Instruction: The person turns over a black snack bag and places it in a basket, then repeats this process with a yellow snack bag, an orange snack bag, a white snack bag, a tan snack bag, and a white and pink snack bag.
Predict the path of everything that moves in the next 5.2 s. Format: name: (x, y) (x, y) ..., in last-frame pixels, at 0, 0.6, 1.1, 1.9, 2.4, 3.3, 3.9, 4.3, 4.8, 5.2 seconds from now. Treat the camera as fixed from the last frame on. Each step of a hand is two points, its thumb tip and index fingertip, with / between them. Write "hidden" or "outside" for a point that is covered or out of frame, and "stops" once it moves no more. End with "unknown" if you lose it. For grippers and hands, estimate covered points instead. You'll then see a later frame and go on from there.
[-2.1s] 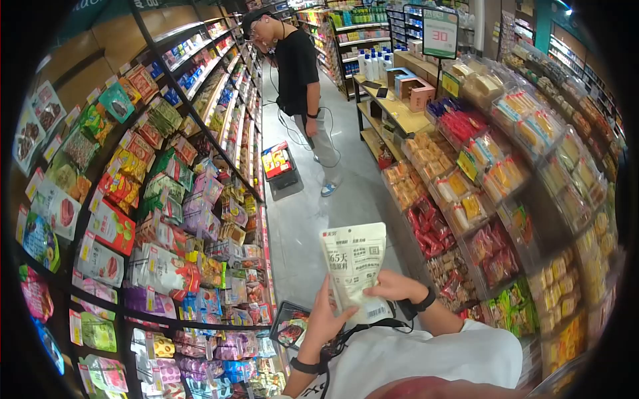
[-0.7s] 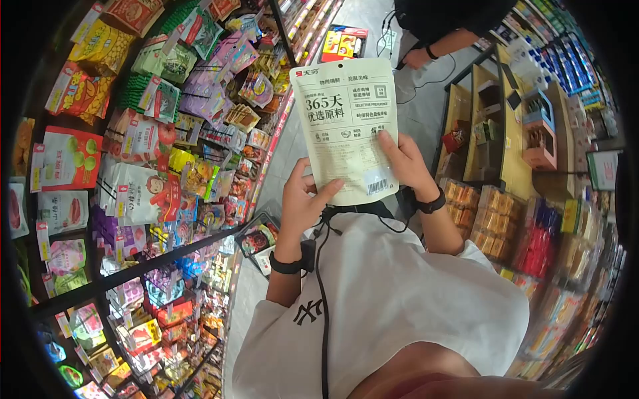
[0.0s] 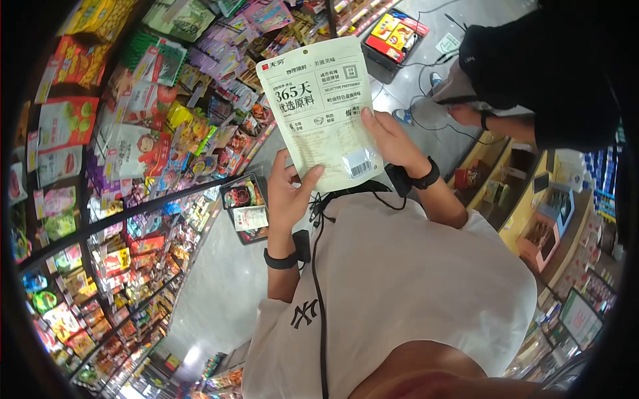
white snack bag: (321, 117) (264, 205) (255, 259) (242, 269) (243, 263) (292, 244) (296, 235) (267, 244) stops
left hand: (321, 165)/(304, 151) (276, 247)/(262, 233) (268, 289)/(257, 275) (261, 296)/(250, 284) (262, 291)/(251, 279) (287, 272)/(272, 245) (286, 264)/(277, 240) (276, 276)/(265, 254) stops
right hand: (362, 109)/(342, 119) (292, 204)/(285, 204) (275, 261)/(276, 255) (259, 269)/(259, 263) (259, 264)/(259, 258) (308, 284)/(307, 261) (314, 278)/(313, 255) (290, 279)/(289, 258) (292, 273)/(286, 255) (290, 272)/(285, 255)

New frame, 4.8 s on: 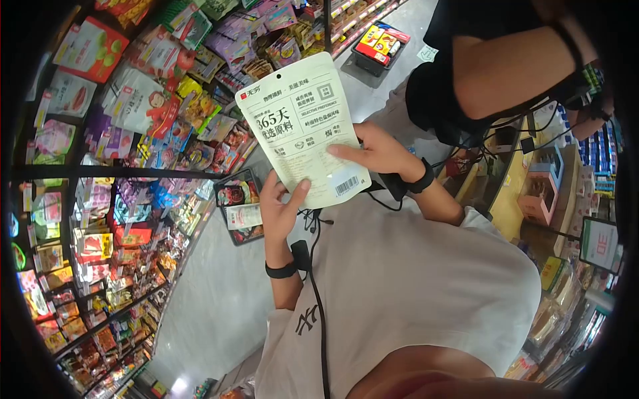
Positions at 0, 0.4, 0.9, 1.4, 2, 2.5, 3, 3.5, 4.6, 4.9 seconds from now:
white snack bag: (303, 132) (301, 132) (298, 131) (299, 131) (298, 133) (253, 172) (209, 188) (186, 172) (189, 195) (214, 188)
left hand: (307, 182)/(295, 161) (306, 181)/(295, 161) (307, 177)/(293, 160) (308, 173)/(294, 158) (308, 176)/(293, 161) (277, 205)/(251, 190) (212, 217)/(191, 206) (213, 198)/(213, 201) (220, 160)/(220, 174) (233, 152)/(236, 161)
right hand: (333, 151)/(323, 139) (330, 151)/(322, 141) (327, 144)/(320, 137) (327, 141)/(319, 135) (327, 143)/(318, 135) (277, 172)/(269, 161) (185, 150)/(191, 161) (177, 167)/(176, 169) (177, 192)/(178, 197) (208, 184)/(208, 185)

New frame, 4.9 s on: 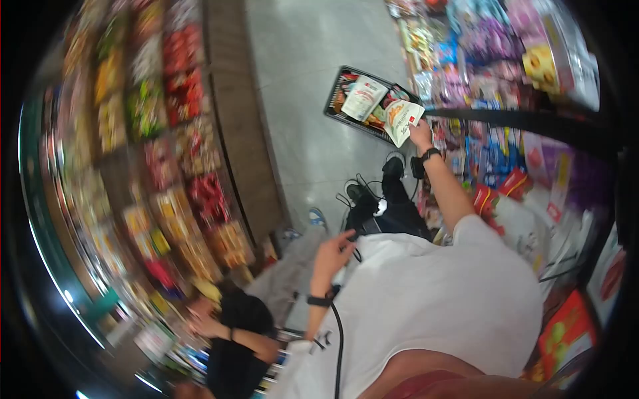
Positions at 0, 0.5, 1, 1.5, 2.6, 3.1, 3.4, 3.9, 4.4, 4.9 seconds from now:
white snack bag: (401, 120) (403, 136) (405, 113) stops
left hand: (353, 246)/(351, 232) (359, 262)/(362, 253) (352, 260)/(358, 250) (333, 245)/(339, 234) (66, 339)/(64, 339) (92, 64)/(90, 62) (133, 12)/(134, 11) unknown
right hand: (408, 124)/(409, 120) (409, 143)/(407, 141) (405, 149)/(402, 148) (384, 146)/(377, 144) (303, 99)/(302, 99) outside outside unknown

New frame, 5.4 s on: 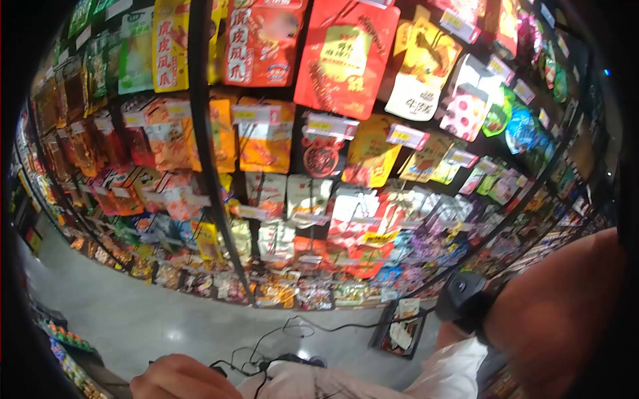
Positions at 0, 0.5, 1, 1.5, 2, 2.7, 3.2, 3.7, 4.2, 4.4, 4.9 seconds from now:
tan beef crisp snack bag: (423, 161) (423, 161) (423, 161) (423, 161) (423, 161) (423, 161) (422, 156) (437, 165) (422, 204) (380, 253) (402, 375)

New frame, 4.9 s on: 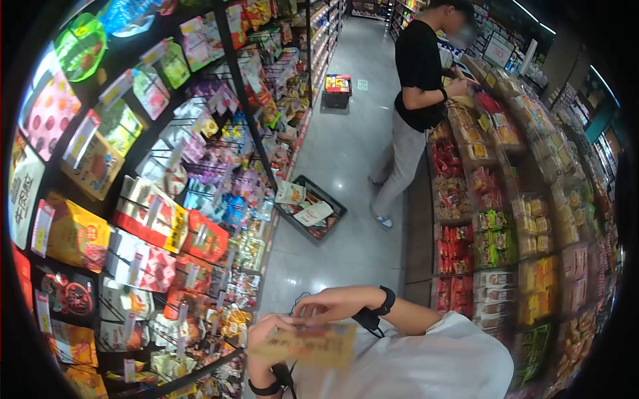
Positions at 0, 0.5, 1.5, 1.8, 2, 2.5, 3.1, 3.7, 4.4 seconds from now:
tan beef crisp snack bag: (305, 345) (383, 228) (323, 110) (334, 85) (344, 75) (337, 70) (319, 73) (312, 77) (309, 78)
left hand: (301, 334)/(294, 324) (367, 258)/(361, 252) (316, 143)/(317, 148) (326, 113)/(327, 116) (337, 102)/(337, 107) (329, 97)/(328, 100) (313, 105)/(310, 104) (302, 104)/(304, 108) (300, 106)/(301, 109)
right hand: (311, 326)/(299, 317) (405, 252)/(390, 245) (345, 133)/(338, 136) (352, 109)/(345, 112) (359, 97)/(353, 100) (352, 89)/(345, 93) (336, 90)/(329, 95) (330, 94)/(324, 102) (328, 96)/(320, 101)

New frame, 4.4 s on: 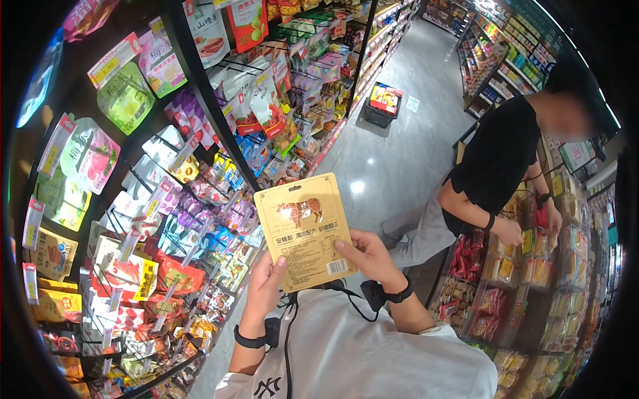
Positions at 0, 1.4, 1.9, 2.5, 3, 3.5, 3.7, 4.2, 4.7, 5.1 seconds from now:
tan beef crisp snack bag: (306, 232) (331, 220) (323, 221) (321, 219) (316, 216) (305, 223) (307, 223) (311, 254) (301, 238) (301, 238)
left hand: (283, 256)/(290, 246) (299, 262)/(293, 228) (296, 259)/(290, 236) (295, 257)/(291, 239) (292, 254)/(288, 236) (276, 252)/(278, 246) (271, 264)/(275, 261) (289, 283)/(291, 283) (285, 272)/(289, 266) (283, 276)/(286, 270)
right hand: (338, 245)/(326, 238) (336, 251)/(325, 238) (336, 253)/(330, 242) (337, 249)/(330, 241) (339, 242)/(332, 233) (331, 241)/(326, 231) (324, 233)/(322, 229) (313, 256)/(314, 259) (331, 274)/(333, 279) (339, 261)/(336, 265)

